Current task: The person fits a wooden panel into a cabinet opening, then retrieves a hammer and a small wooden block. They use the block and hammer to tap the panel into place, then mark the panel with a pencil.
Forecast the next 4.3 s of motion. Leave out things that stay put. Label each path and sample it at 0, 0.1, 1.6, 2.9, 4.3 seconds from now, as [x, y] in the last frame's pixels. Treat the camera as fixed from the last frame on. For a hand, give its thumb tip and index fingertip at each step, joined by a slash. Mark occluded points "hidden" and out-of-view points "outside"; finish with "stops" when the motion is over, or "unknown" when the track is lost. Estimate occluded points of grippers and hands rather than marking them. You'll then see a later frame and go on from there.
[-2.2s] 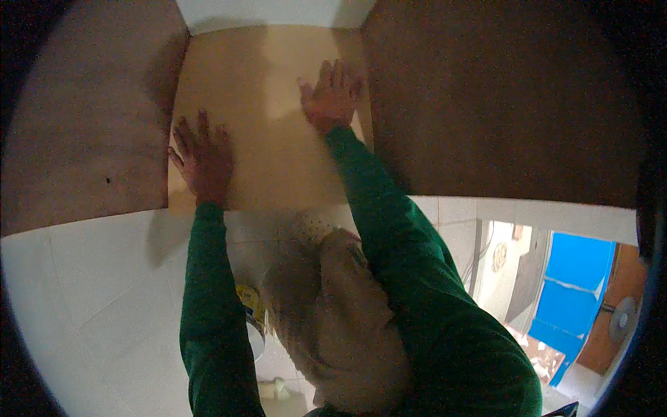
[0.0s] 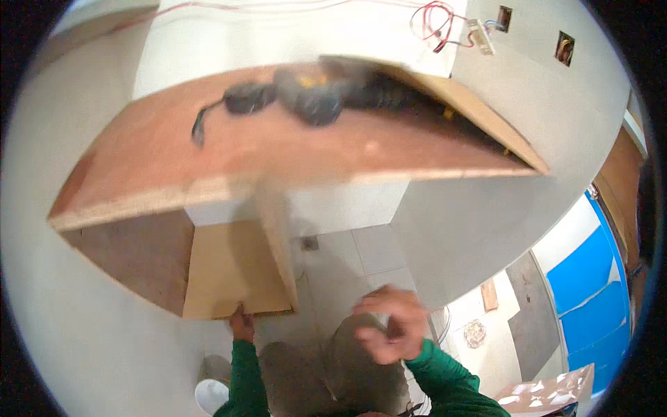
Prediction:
light tan wooden panel: [231, 269] [223, 268] hidden hidden [413, 83]
black tape measure with strap: [247, 98] [247, 98] [247, 98] [183, 106] [145, 116]
right hand: [368, 340]/[381, 315] [338, 328]/[338, 305] outside unknown

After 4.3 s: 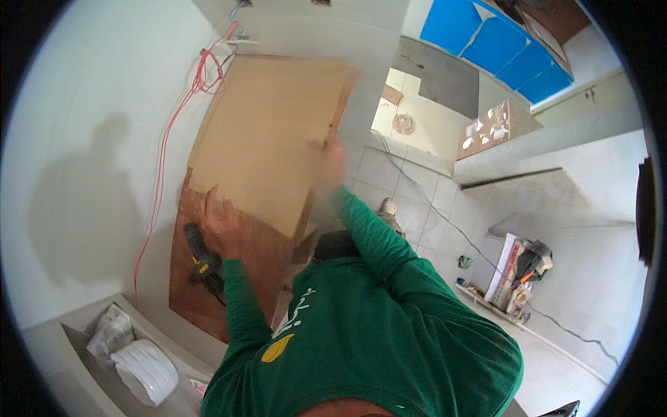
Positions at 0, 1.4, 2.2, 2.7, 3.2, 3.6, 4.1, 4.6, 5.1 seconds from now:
light tan wooden panel: [269, 151] [273, 147] [275, 145] [286, 143] [290, 135] hidden hidden hidden hidden
yellow utility knife: hidden [244, 234] [233, 250] [233, 250] [233, 250] hidden hidden hidden hidden
left hand: [228, 199]/[214, 187] [249, 243]/[235, 234] [329, 132]/[331, 115] [350, 137]/[349, 123] [427, 94]/[427, 90] [406, 77]/[403, 76] [372, 69]/[369, 69] [358, 75]/[356, 79] [338, 39]/[333, 43]
right hand: [311, 142]/[318, 135] [327, 142]/[331, 140] [318, 183]/[321, 188] [432, 130]/[430, 135] [462, 147]/[460, 150] [472, 124]/[471, 125] [455, 68]/[454, 71] [415, 36]/[414, 36] [385, 6]/[384, 7]

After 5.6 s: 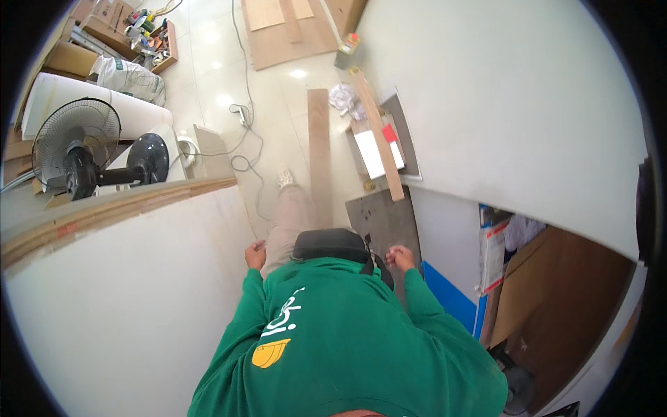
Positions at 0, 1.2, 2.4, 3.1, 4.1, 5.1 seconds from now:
left hand: [264, 244]/[263, 238] [226, 132]/[225, 128] [184, 53]/[185, 53] [181, 36]/[184, 35] [195, 11]/[201, 12] [203, 8]/[210, 9]
right hand: [391, 250]/[389, 248] [350, 95]/[349, 97] [286, 20]/[292, 21] [260, 43]/[265, 44] [215, 63]/[219, 64] [220, 65]/[224, 66]

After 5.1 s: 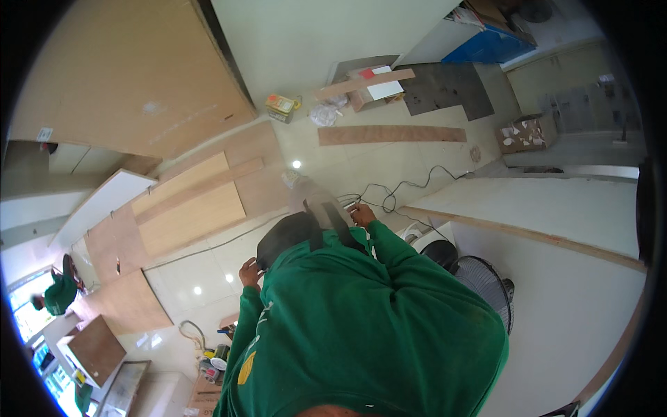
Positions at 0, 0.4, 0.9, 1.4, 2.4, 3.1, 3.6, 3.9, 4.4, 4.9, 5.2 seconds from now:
left hand: [256, 266]/[253, 259] [244, 260]/[245, 251] [251, 248]/[250, 239] [280, 261]/[269, 257] [296, 281]/[291, 281] [289, 284]/[283, 282] [273, 303]/[269, 301] [255, 333]/[254, 332] [210, 336]/[209, 334] [165, 358]/[165, 356] [137, 353]/[136, 351]
right hand: [349, 214]/[345, 212] [339, 215]/[337, 212] [349, 209]/[350, 208] [359, 183]/[359, 179] [327, 170]/[321, 167] [308, 181]/[304, 179] [273, 206]/[275, 206] [193, 241]/[193, 240] [147, 277]/[148, 276] [129, 285]/[131, 283] [128, 292]/[129, 291]

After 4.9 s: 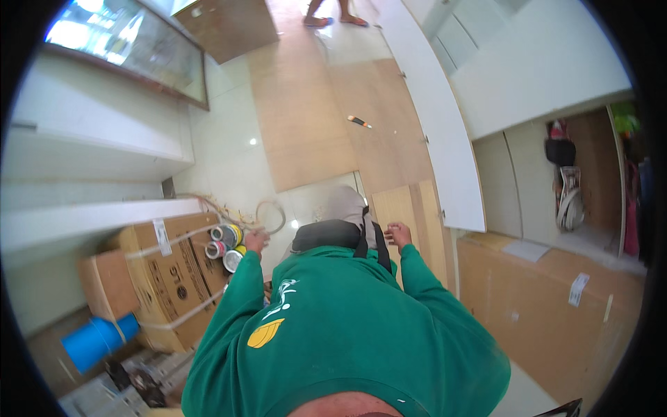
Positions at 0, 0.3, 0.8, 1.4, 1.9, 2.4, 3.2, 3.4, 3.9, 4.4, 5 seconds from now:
wooden block hand plane: hidden hidden hidden hidden [429, 128] [429, 128] [432, 131] [438, 116] [449, 40] [399, 33] [363, 91]
left hand: [272, 233]/[271, 227] [272, 170]/[272, 164] [272, 128]/[272, 127] [314, 51]/[315, 52] [356, 44]/[357, 46] [421, 77]/[422, 80] [424, 79]/[426, 81] [419, 80]/[420, 81] [414, 40]/[417, 53] [381, 22]/[399, 23] [356, 71]/[376, 76]
right hand: [393, 231]/[392, 229] [379, 211]/[377, 210] [377, 124]/[376, 123] [394, 87]/[395, 86] [423, 67]/[424, 66] [427, 116]/[431, 119] [427, 127]/[429, 123] [436, 117]/[435, 112] [441, 43]/[452, 46] [406, 51]/[415, 55] [364, 131]/[374, 117]

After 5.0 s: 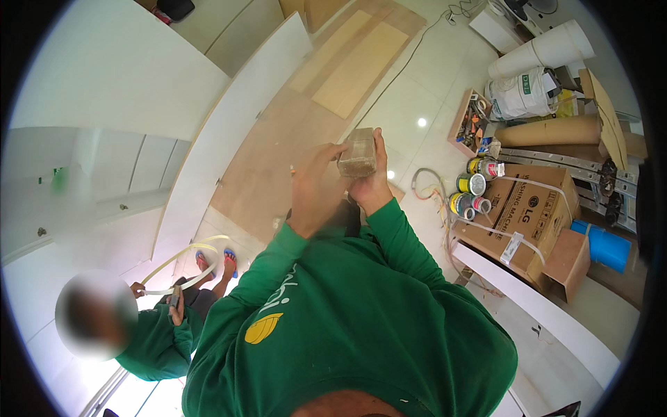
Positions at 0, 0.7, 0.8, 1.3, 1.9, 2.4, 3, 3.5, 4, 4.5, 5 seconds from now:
wooden block hand plane: [357, 154] [373, 153] [372, 155] [375, 157] [418, 99] [476, 58] [491, 29] [500, 30] [455, 72] [460, 75] [458, 76]
left hand: [348, 174]/[345, 147] [374, 171]/[373, 137] [372, 172]/[371, 138] [372, 167]/[376, 138] [423, 112]/[418, 102] [470, 47]/[462, 43] [488, 22]/[486, 30] [496, 31]/[495, 37] [453, 74]/[450, 77] stops
right hand: [383, 129]/[354, 136] [389, 127]/[364, 132] [386, 127]/[361, 134] [388, 131]/[360, 135] [429, 138]/[437, 131] [490, 71]/[465, 61] [503, 39]/[479, 28] [500, 35]/[502, 41] [469, 111]/[470, 113] [462, 126]/[466, 126] [463, 123]/[462, 123]

